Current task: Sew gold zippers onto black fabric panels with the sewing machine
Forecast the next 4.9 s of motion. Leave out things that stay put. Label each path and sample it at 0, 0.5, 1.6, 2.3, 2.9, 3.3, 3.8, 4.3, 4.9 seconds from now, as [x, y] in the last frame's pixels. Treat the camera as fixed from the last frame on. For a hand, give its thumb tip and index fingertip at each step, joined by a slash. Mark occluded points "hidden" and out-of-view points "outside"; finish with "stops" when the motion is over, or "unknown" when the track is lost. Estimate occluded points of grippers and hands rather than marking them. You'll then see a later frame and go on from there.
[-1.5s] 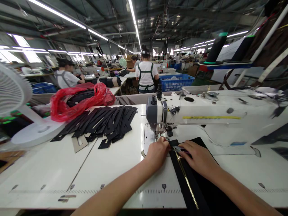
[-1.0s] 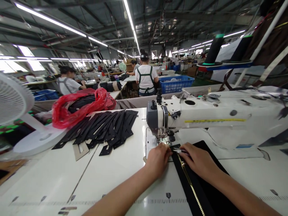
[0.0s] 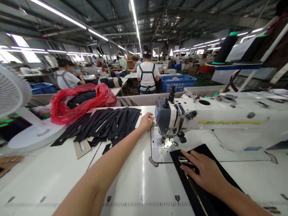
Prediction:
black fabric panel with gold zipper: [208, 182] [203, 190] [200, 190] [200, 189] [200, 190] [201, 190] [198, 176] [191, 164] [181, 146]
small thread snips: [186, 161] [183, 166] [182, 166] [183, 165] [182, 167] [181, 167] [187, 195] [193, 183] [180, 154]
left hand: [155, 118]/[154, 114] [169, 167]/[167, 161] [174, 162]/[165, 158] [174, 162]/[165, 158] [173, 162]/[165, 158] [172, 161]/[165, 158] [167, 158]/[159, 157] [171, 185]/[173, 167] [163, 155]/[165, 150]
right hand: [184, 165]/[182, 151] [182, 171]/[178, 156] [183, 168]/[181, 162] [183, 168]/[180, 161] [181, 169]/[181, 164] [179, 167]/[181, 167] [189, 209]/[185, 180] [201, 178]/[186, 163] [184, 148]/[171, 142]

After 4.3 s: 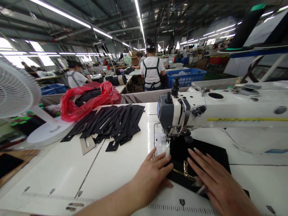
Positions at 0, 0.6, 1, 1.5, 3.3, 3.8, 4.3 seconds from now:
black fabric panel with gold zipper: [198, 165] [187, 145] [187, 143] [200, 165] [200, 177] [200, 172] [203, 173]
small thread snips: [201, 188] [186, 153] [187, 151] [194, 140] hidden hidden [207, 141]
left hand: [176, 188]/[178, 169] [167, 154]/[169, 149] [168, 151]/[170, 147] [170, 180]/[172, 164] [178, 181]/[177, 172] [174, 179]/[177, 176] [171, 166]/[174, 162]
right hand: [210, 182]/[192, 165] [190, 148]/[175, 141] [190, 145]/[176, 140] [196, 141]/[192, 137] [194, 132]/[191, 132] unknown

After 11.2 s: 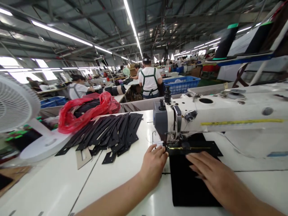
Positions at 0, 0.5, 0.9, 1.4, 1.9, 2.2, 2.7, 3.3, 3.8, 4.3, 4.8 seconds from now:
black fabric panel with gold zipper: [194, 168] [198, 164] [197, 164] [197, 163] [197, 171] [199, 170] [196, 170] [194, 166] [195, 166] [196, 164] [198, 168]
small thread snips: [199, 175] [178, 163] [178, 161] [179, 159] hidden hidden hidden hidden hidden [180, 161] [179, 160]
right hand: [194, 165]/[179, 156] [183, 157]/[171, 150] [182, 156]/[172, 150] [184, 153]/[174, 148] [190, 135]/[195, 142] [192, 135]/[195, 141] [191, 135]/[196, 142] [191, 134]/[193, 141] [191, 136]/[190, 142] [182, 153]/[170, 148] [183, 152]/[172, 150]

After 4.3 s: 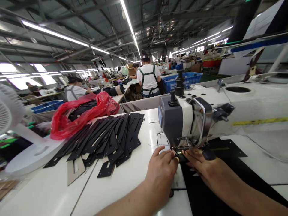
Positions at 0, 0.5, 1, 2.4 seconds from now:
black fabric panel with gold zipper: [218, 177] [222, 182] [221, 179] [217, 171]
right hand: [196, 161]/[180, 155] [198, 160]/[183, 158] [203, 160]/[181, 155] [199, 156]/[182, 153]

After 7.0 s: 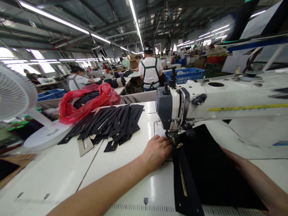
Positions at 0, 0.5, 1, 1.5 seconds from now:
black fabric panel with gold zipper: [205, 171] [202, 170] [200, 170] [198, 172]
right hand: [221, 142]/[207, 158] [205, 136]/[202, 138] unknown

